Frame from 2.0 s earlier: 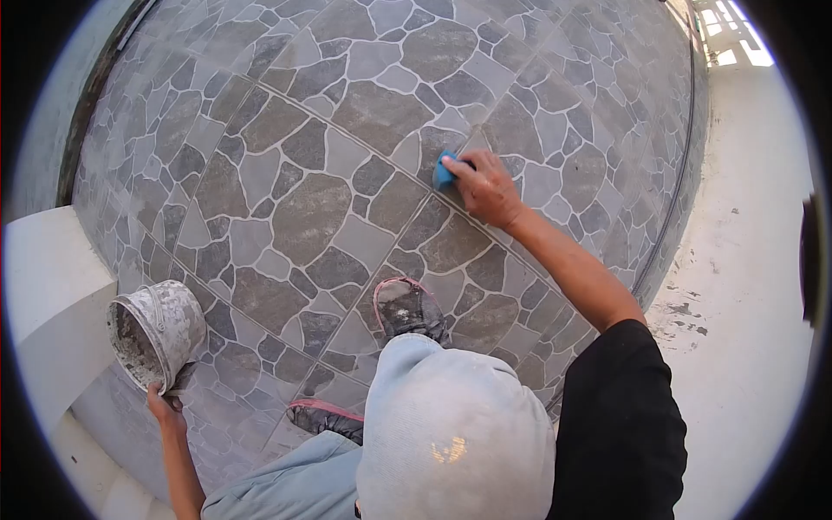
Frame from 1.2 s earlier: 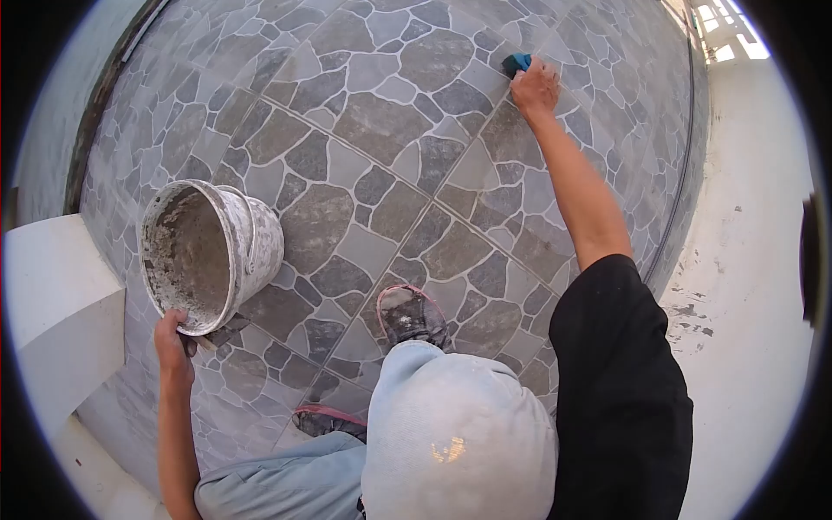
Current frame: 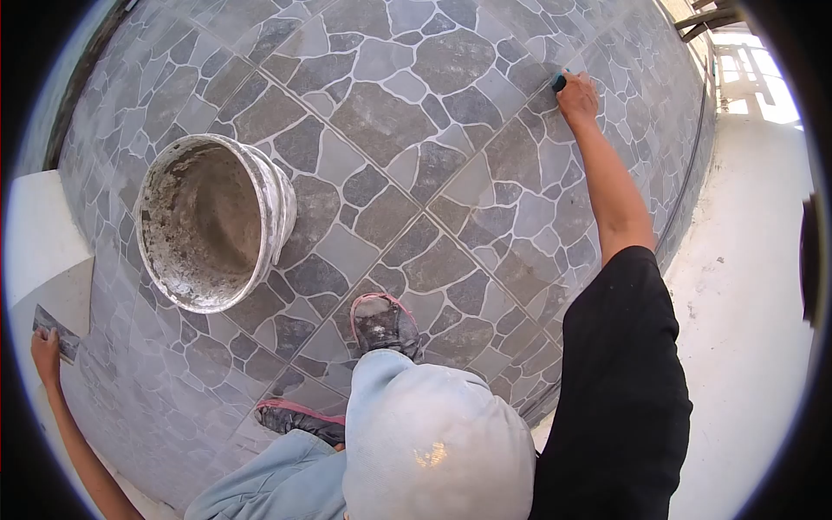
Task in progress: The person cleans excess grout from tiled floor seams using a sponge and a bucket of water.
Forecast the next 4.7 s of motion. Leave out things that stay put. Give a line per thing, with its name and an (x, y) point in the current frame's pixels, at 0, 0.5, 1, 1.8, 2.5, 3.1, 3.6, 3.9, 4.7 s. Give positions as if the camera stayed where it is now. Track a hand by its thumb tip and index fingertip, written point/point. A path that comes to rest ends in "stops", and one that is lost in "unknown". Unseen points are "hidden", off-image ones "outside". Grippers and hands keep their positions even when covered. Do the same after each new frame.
blue sponge: (559, 83) (419, 185) (209, 212) (235, 184) (322, 115) (439, 53) (556, 78) (509, 116) (420, 221)
flat grout scraper: (57, 333) (104, 251) (91, 263) (96, 238) (105, 209) (129, 169) (132, 170) hidden hidden
left hand: (48, 328)/(46, 339) (89, 253)/(89, 240) (75, 272)/(78, 257) (95, 229)/(99, 216) (90, 212)/(100, 184) (130, 194)/(131, 160) (136, 191)/(132, 165) stops
right hand: (558, 85)/(557, 75) (434, 191)/(399, 161) (221, 220)/(197, 193) (230, 204)/(238, 188) (184, 222)/(192, 206) (418, 58)/(417, 35) (555, 89)/(559, 79) (526, 125)/(519, 107) (445, 220)/(433, 202)

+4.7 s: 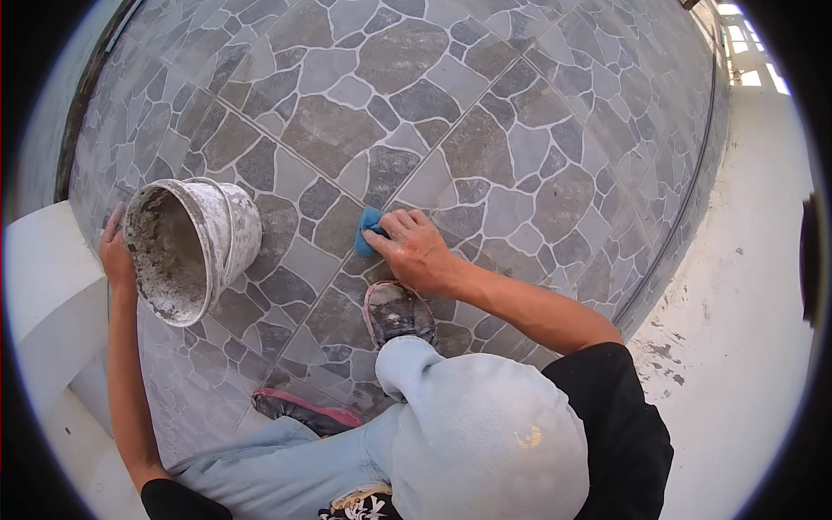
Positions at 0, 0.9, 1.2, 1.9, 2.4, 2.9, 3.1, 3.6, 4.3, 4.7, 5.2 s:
blue sponge: (368, 231) (443, 54) (522, 35) (530, 38) (426, 91) (334, 186) (526, 28) (614, 159) (544, 69) (628, 187) (573, 111)
right hand: (395, 227)/(379, 211) (447, 69)/(451, 45) (517, 51)/(516, 36) (530, 48)/(537, 28) (441, 105)/(430, 80) (360, 185)/(332, 176) (527, 34)/(530, 20) (618, 167)/(618, 156) (548, 80)/(540, 68) (629, 198)/(630, 186) (575, 122)/(573, 110)

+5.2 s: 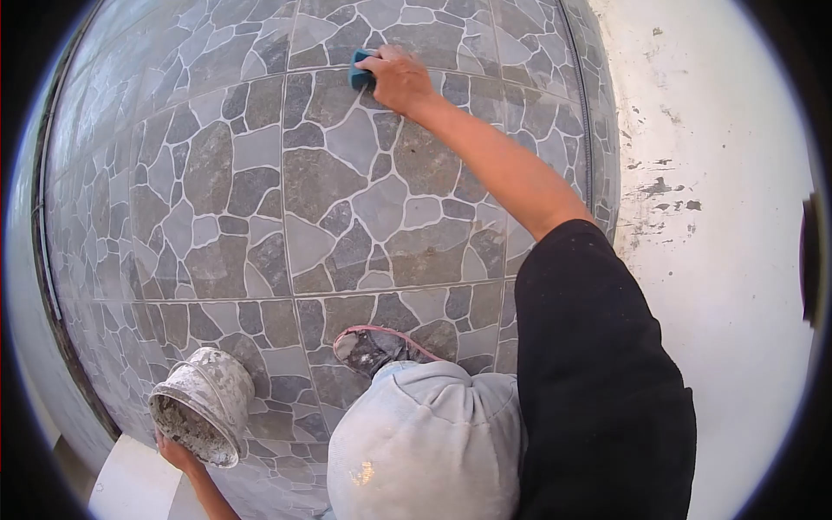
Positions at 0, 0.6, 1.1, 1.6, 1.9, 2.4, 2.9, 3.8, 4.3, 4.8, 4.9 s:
blue sponge: (361, 70) (365, 58) (394, 64) (510, 75) (537, 192) (505, 102) (501, 69) (502, 113) (498, 76) (498, 291) (490, 206)
right hand: (372, 76)/(361, 69) (378, 69)/(368, 61) (402, 65)/(393, 61) (520, 80)/(512, 72) (541, 203)/(544, 182) (512, 117)/(507, 105) (508, 75)/(503, 65) (510, 122)/(504, 111) (506, 77)/(499, 69) (517, 303)/(502, 297) (510, 209)/(495, 200)

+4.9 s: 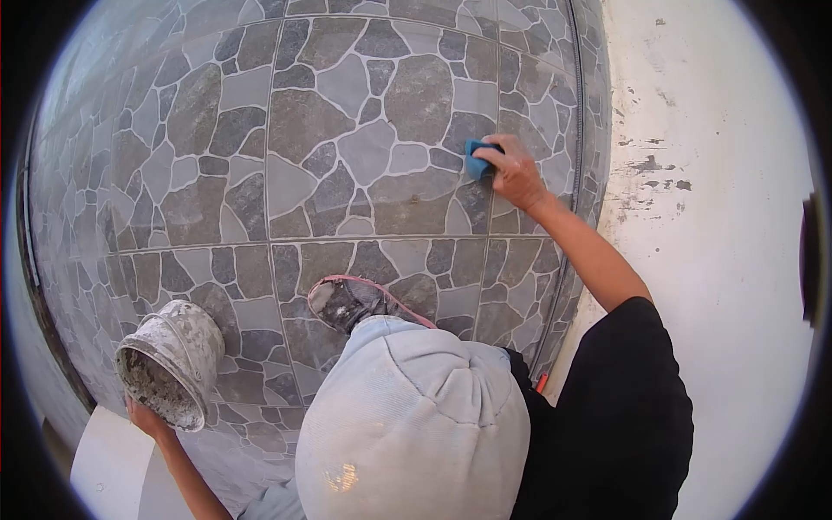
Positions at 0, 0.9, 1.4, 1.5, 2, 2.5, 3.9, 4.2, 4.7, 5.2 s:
blue sponge: (480, 159) (444, 190) (396, 137) (492, 27) outside (387, 11) (499, 34) (267, 77) (288, 180) (253, 163)
left hand: (132, 391)/(131, 379) (132, 392)/(134, 377) (132, 391)/(129, 377) (134, 397)/(128, 381) (134, 394)/(128, 379) (134, 396)/(128, 380) (133, 392)/(131, 377) (135, 392)/(130, 377) (132, 392)/(126, 377) (130, 423)/(124, 416)
right hand: (499, 164)/(485, 153) (465, 187)/(442, 187) (418, 143)/(389, 137) (472, 50)/(462, 29) (468, 2)/outside (370, 46)/(350, 30) (495, 43)/(506, 25) (294, 79)/(277, 63) (311, 191)/(280, 185) (276, 174)/(248, 167)

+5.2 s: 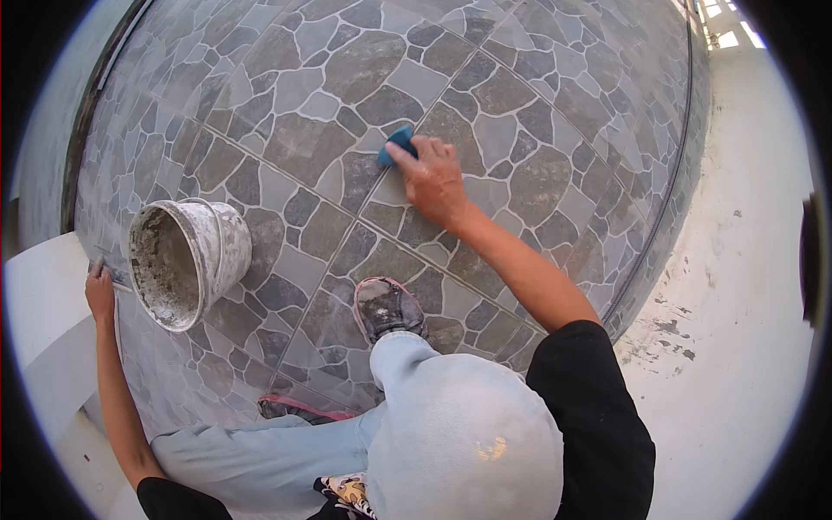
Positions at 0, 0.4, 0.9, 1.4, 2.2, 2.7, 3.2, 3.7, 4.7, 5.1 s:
blue sponge: (397, 147) (546, 90) (370, 240) (259, 210) (349, 67) (382, 169) (559, 191) (541, 358) (627, 203) (616, 309)
flat grout scraper: (107, 272) (101, 314) (138, 421) (132, 407) (119, 407) (132, 317) (122, 183) (149, 66) (93, 97) (104, 102)
left hand: (101, 273)/(98, 262) (89, 314)/(87, 302) (128, 423)/(128, 410) (124, 415)/(123, 400) (109, 409)/(111, 397) (110, 280)/(119, 304) unknown
right hand: (407, 170)/(392, 147) (541, 99)/(552, 83) (393, 245)/(363, 243) (285, 206)/(260, 217) (365, 75)/(347, 66) (401, 185)/(382, 175) (552, 212)/(561, 191) (538, 373)/(545, 359) (631, 214)/(631, 199) (615, 323)/(624, 309)

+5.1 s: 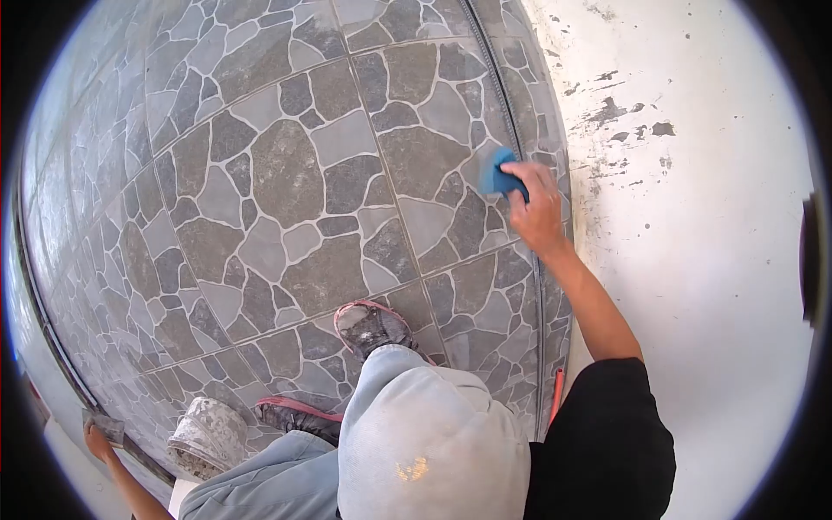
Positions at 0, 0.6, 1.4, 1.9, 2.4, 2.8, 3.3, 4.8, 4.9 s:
blue sponge: (501, 174) (444, 112) (366, 45) (446, 33) (351, 45) (415, 55) (296, 43) (462, 49) (459, 44)
flat grout scraper: (104, 428) (94, 416) (104, 443) (121, 455) (110, 431) (144, 481) (116, 448) (84, 396) (85, 392)
long thin metal rod: (485, 45) (485, 45) (485, 45) (485, 45) (485, 45) (485, 45) (485, 45) (470, 69) (466, 67)
left hand: (91, 425)/(89, 415) (82, 417)/(80, 407) (90, 442)/(87, 432) (109, 458)/(106, 445) (102, 436)/(99, 424) (133, 484)/(130, 475) (105, 450)/(101, 439) (72, 397)/(71, 385) (71, 393)/(71, 381)
right hand: (519, 187)/(509, 166) outside (366, 67)/(366, 54) (447, 44)/(453, 40) (348, 62)/(355, 55) (430, 64)/(424, 47) (312, 46)/(305, 35) (472, 54)/(471, 41) (467, 50)/(466, 33)

